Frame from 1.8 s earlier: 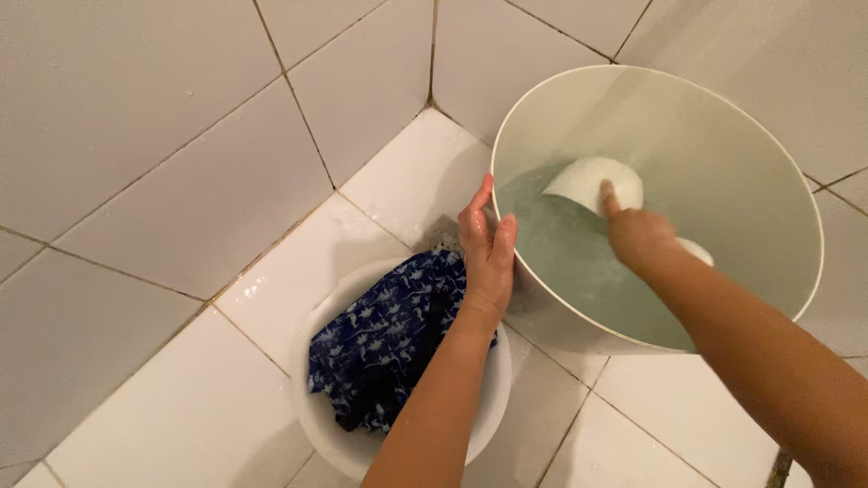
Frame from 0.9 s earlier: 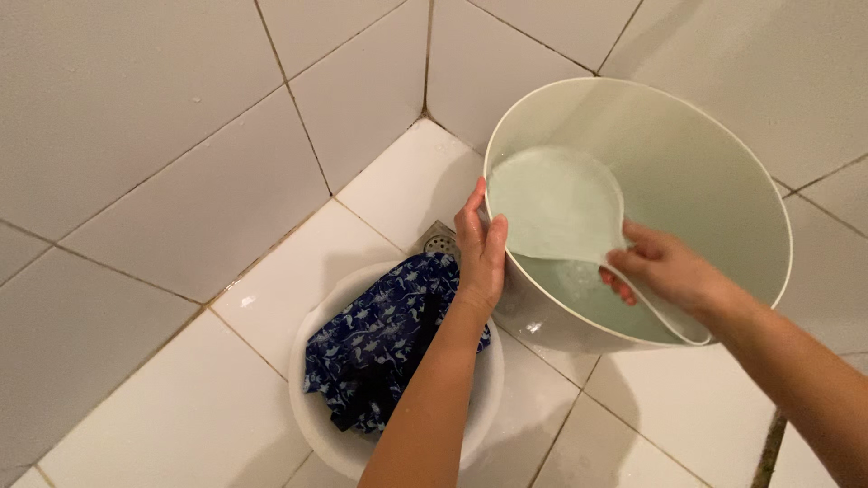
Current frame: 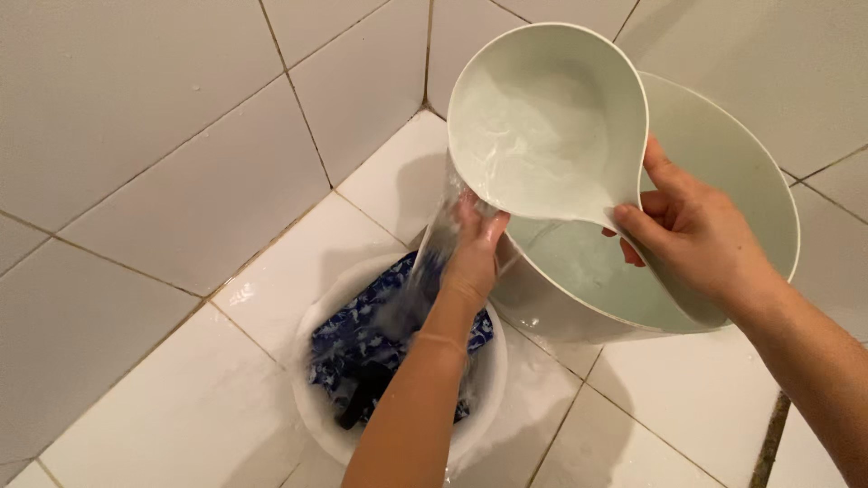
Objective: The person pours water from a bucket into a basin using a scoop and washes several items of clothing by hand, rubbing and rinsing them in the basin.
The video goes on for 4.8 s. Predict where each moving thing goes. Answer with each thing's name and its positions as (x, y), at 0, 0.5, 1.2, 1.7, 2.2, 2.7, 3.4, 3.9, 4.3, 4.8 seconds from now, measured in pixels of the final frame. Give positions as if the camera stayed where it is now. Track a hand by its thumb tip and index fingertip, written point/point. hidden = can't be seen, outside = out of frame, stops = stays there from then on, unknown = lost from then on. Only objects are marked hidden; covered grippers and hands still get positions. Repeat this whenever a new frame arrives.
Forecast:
pale green plastic water scoop: (556, 136) (539, 148) (521, 183) (628, 316) stops
small blue and teal patterned backpack: (380, 346) (393, 349) (401, 378) (413, 410) (443, 414) (439, 406) (426, 433) (452, 434) (442, 418) (432, 424)
white plastic basin: (399, 366) (399, 366) (399, 366) (399, 366) (425, 399) (432, 438) stops
left hand: (502, 232)/(508, 199) (457, 369)/(446, 307) (445, 390)/(449, 342) (445, 397)/(450, 357) (446, 393)/(439, 351) (414, 360)/(385, 335) (417, 330)/(436, 343) (415, 403)/(414, 346) (429, 395)/(421, 348) (398, 349)/(390, 325)
right hand: (618, 213)/(638, 122) (602, 229)/(628, 137) (580, 266)/(592, 190) (468, 386)/(487, 335) (505, 450)/(514, 435) (460, 437)/(470, 393) (493, 393)/(499, 353) (495, 433)/(484, 376) (451, 423)/(450, 373) (479, 382)/(484, 371)

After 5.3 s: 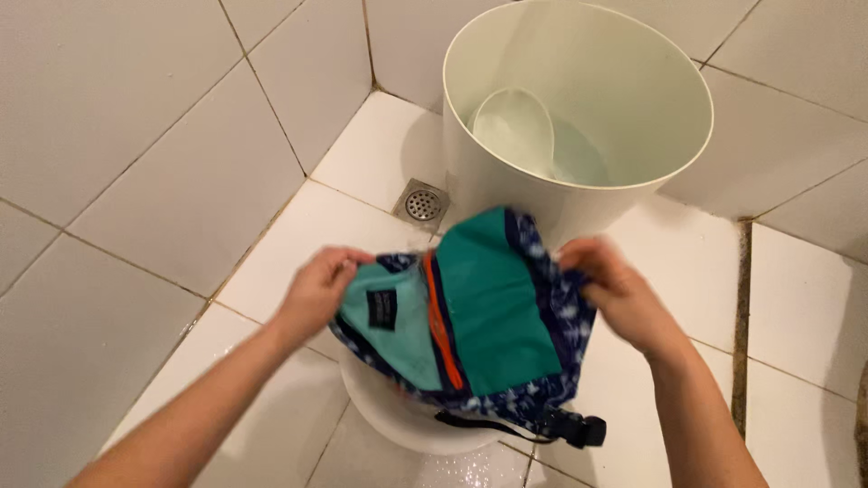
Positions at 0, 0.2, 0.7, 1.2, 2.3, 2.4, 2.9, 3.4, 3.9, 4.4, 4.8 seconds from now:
small blue and teal patterned backpack: (468, 323) (474, 347) (472, 338) (481, 328) (488, 329) (485, 329) (485, 325) (500, 341) (487, 339) (480, 336) (488, 342)
left hand: (353, 270)/(364, 264) (393, 340)/(392, 300) (422, 354)/(408, 315) (418, 288)/(422, 274) (437, 330)/(413, 303) (437, 328)/(414, 302) (393, 306)/(404, 299) (448, 315)/(452, 302) (428, 322)/(413, 288) (419, 318)/(399, 296) (406, 326)/(407, 340)
right hand: (590, 299)/(564, 259) (509, 327)/(497, 300) (436, 361)/(434, 310) (446, 312)/(454, 285) (433, 362)/(427, 317) (433, 359)/(426, 316) (436, 331)/(431, 316) (434, 322)/(439, 320) (439, 372)/(429, 321) (437, 372)/(428, 323) (502, 291)/(489, 296)

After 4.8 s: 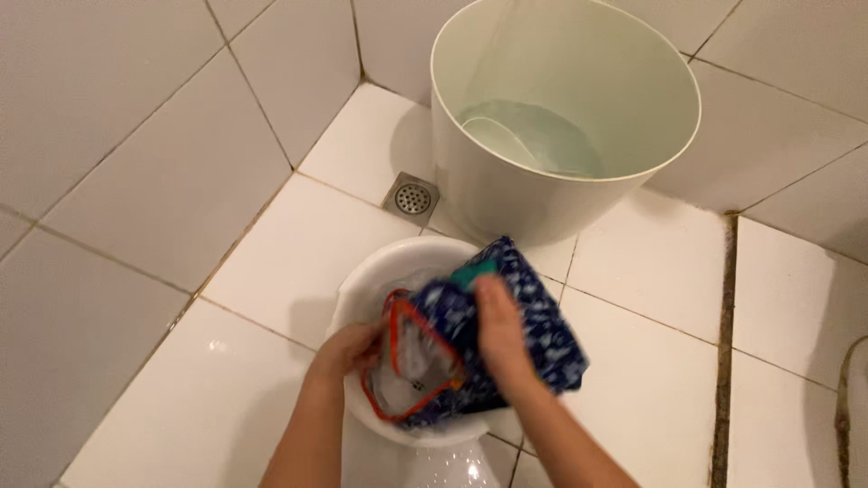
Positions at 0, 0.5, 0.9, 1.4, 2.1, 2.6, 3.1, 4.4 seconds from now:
small blue and teal patterned backpack: (472, 336) (412, 301) (427, 291) (436, 311) (439, 302) (446, 290) (374, 335) (460, 282)
left hand: (389, 321)/(390, 336) (332, 244)/(340, 227) (418, 239)/(420, 215) (481, 342)/(467, 297) (433, 251)/(433, 229) (364, 244)/(379, 212) (450, 350)/(418, 288) (381, 237)/(383, 220)
right hand: (486, 285)/(473, 290) (534, 263)/(519, 269) (456, 316)/(458, 284) (432, 344)/(435, 313) (486, 332)/(478, 327) (558, 291)/(550, 274) (442, 388)/(442, 325) (529, 286)/(526, 260)

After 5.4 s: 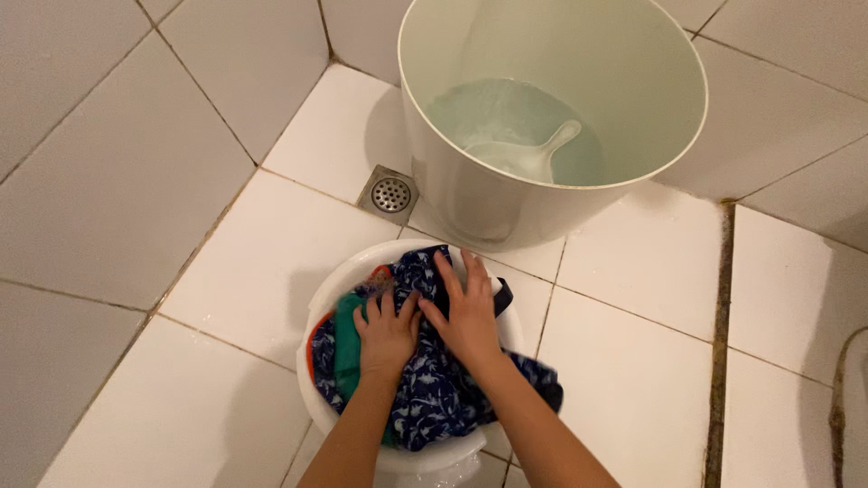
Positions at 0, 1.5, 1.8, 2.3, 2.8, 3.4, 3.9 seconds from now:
small blue and teal patterned backpack: (418, 352) (427, 353) (400, 359) (408, 357) (391, 353) (119, 223) (19, 207)
white plastic basin: (410, 357) (410, 357) (410, 357) (410, 357) (397, 357) (375, 342) (358, 306)
left hand: (418, 314)/(413, 291) (433, 307)/(420, 273) (484, 359)/(475, 318) (430, 395)/(439, 332) (370, 264)/(376, 225) outside unknown
right hand: (426, 309)/(435, 265) (486, 287)/(502, 247) (441, 367)/(432, 322) (478, 338)/(481, 309) (478, 358)/(480, 332) (423, 293)/(436, 292) (398, 273)/(408, 258)

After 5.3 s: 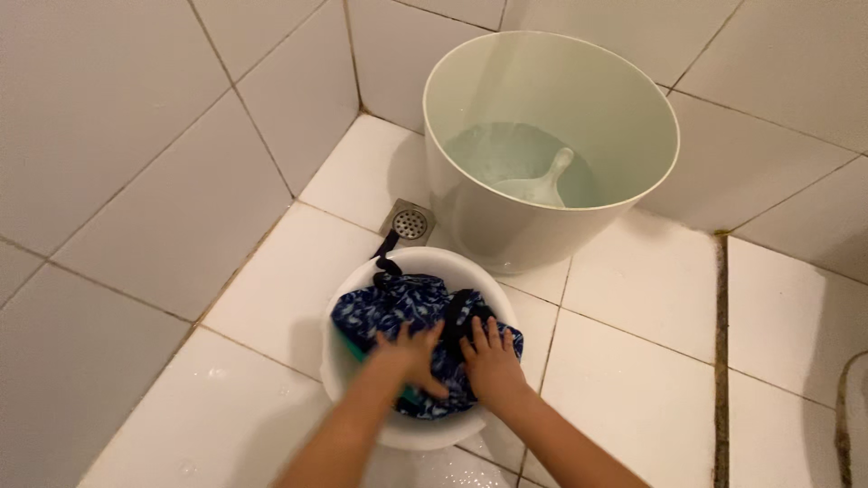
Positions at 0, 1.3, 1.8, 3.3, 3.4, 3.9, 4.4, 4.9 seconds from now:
pale green plastic water scoop: (532, 190) (554, 120) (491, 186) (455, 241) (465, 259) (480, 278) (478, 288) (486, 279)
small blue and teal patterned backpack: (423, 342) (409, 318) (409, 318) (433, 364) (433, 372) (428, 378) (420, 369) (420, 366)
left hand: (442, 396)/(439, 321) (477, 160)/(485, 146) (472, 150)/(480, 119) (416, 344)/(389, 308) (421, 347)/(399, 312) (436, 335)/(421, 314) (465, 374)/(453, 336) (411, 319)/(410, 328)
right hand: (463, 369)/(462, 336) (532, 163)/(530, 156) (504, 193)/(508, 183) (512, 278)/(520, 265) (520, 293)/(526, 279) (528, 316)/(538, 306) (536, 324)/(543, 307) (546, 324)/(556, 306)

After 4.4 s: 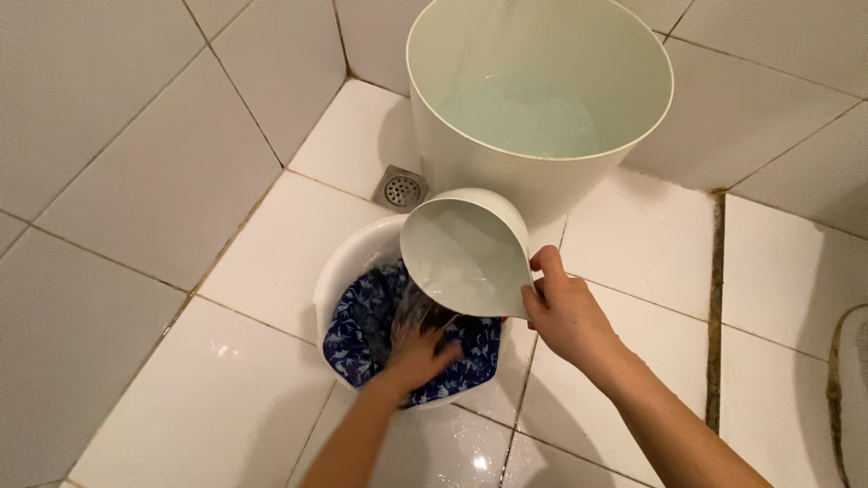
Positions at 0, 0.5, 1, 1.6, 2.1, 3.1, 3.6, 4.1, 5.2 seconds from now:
pale green plastic water scoop: (468, 255) (476, 245) (463, 224) (601, 47) (524, 123) (541, 71) (549, 172) (511, 312) (420, 253)
small blue and teal patterned backpack: (410, 336) (410, 334) (424, 336) (413, 270) (423, 303) (403, 283) (387, 293) (385, 290) (390, 308)
left hand: (458, 345)/(446, 308) (404, 291)/(403, 301) (447, 408)/(452, 334) (384, 185)/(396, 186) (406, 272)/(384, 266) (401, 287)/(394, 244) (370, 302)/(369, 290) (349, 285)/(377, 255) (341, 255)/(364, 226)
right hand: (525, 288)/(533, 271) (535, 286)/(545, 268) (533, 281)/(543, 255) (614, 133)/(652, 90) (568, 141)/(542, 127) (596, 97)/(593, 84) (689, 240)/(665, 217) (572, 373)/(559, 315) (479, 295)/(455, 254)

